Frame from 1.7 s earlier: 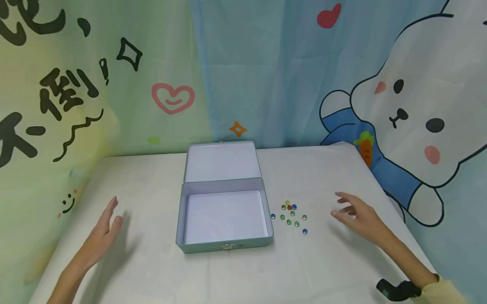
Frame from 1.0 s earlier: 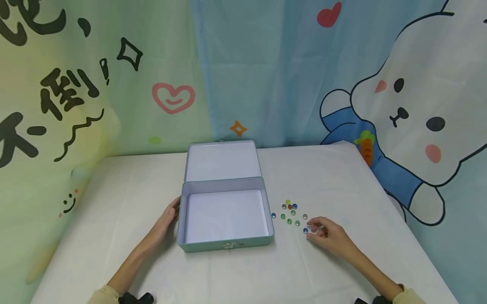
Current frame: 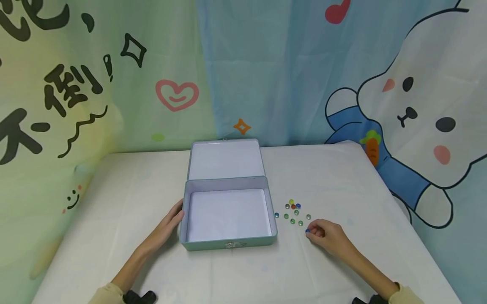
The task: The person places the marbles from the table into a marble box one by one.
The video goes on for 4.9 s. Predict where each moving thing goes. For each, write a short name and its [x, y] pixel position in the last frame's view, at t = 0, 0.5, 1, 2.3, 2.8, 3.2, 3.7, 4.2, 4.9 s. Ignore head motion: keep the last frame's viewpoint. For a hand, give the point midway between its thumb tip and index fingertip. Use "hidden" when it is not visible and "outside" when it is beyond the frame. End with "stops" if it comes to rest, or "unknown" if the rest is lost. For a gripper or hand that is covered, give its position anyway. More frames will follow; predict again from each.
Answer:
blue glass marble: [307, 231] [307, 231] [301, 216] [200, 203] [199, 206] [199, 206] [203, 205] stops
right hand: [312, 230] [311, 230] [305, 216] [208, 202] [207, 204] [207, 205] [212, 192] [278, 193] [312, 215]

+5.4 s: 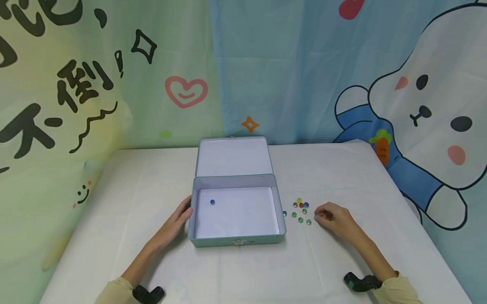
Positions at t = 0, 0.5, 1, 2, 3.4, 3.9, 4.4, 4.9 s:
clear greenish glass marble: [317, 215] [316, 214] [316, 214] [290, 184] [218, 201] [219, 201] [220, 197] [232, 202]
right hand: [319, 214] [319, 213] [319, 214] [295, 185] [227, 200] [228, 201] [228, 196] [244, 191]

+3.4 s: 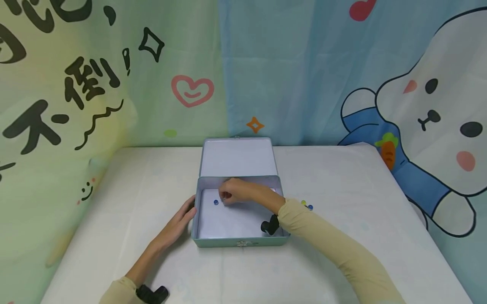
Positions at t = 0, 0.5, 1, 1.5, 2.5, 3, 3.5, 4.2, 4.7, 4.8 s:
clear greenish glass marble: [224, 202] [225, 202] [226, 199] [255, 212] stops
green glass marble: hidden hidden hidden hidden [312, 224] [312, 224] [312, 224] [300, 196] [270, 180] [264, 179]
right hand: [230, 201] [231, 202] [232, 197] [248, 192] [315, 224] [316, 225] [316, 225] [303, 197] [274, 182] [269, 180]

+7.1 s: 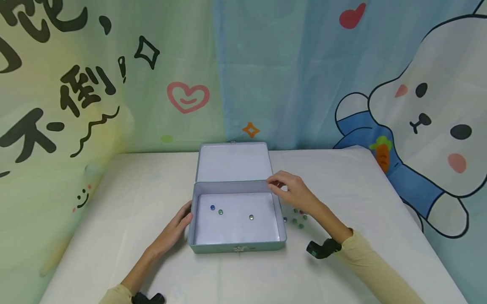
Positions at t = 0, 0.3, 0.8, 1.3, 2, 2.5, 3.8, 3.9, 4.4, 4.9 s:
dark blue glass marble: [306, 211] [306, 211] [306, 210] [306, 209] [306, 210] [308, 203] [227, 180] [220, 184] [204, 201] [201, 208]
right hand: [273, 185] [306, 190] [310, 208] [309, 210] [310, 210] [312, 203] [234, 181] [227, 185] [212, 201] [208, 207]

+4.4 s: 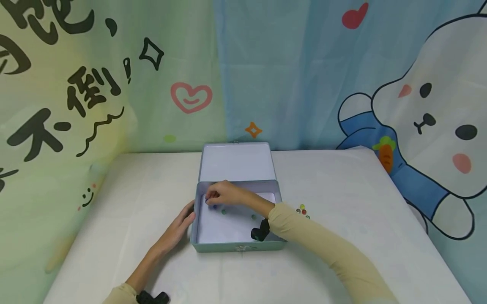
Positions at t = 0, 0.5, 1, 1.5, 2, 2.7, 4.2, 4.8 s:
green glass marble: [303, 227] [303, 227] [303, 227] [303, 227] [303, 227] [302, 225] [293, 201] [229, 181]
right hand: [214, 200] [211, 206] [210, 203] [238, 183] [305, 205] [306, 224] [297, 201] [237, 183]

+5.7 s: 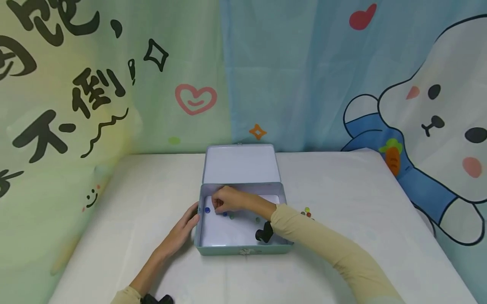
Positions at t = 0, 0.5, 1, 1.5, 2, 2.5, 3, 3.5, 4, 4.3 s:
green glass marble: hidden [313, 220] hidden hidden hidden [312, 220] [312, 220] [309, 215] [308, 201] [294, 191]
right hand: [224, 210] [223, 210] [225, 202] [259, 189] [312, 208] [315, 219] [315, 219] [314, 215] [311, 201] [298, 191]

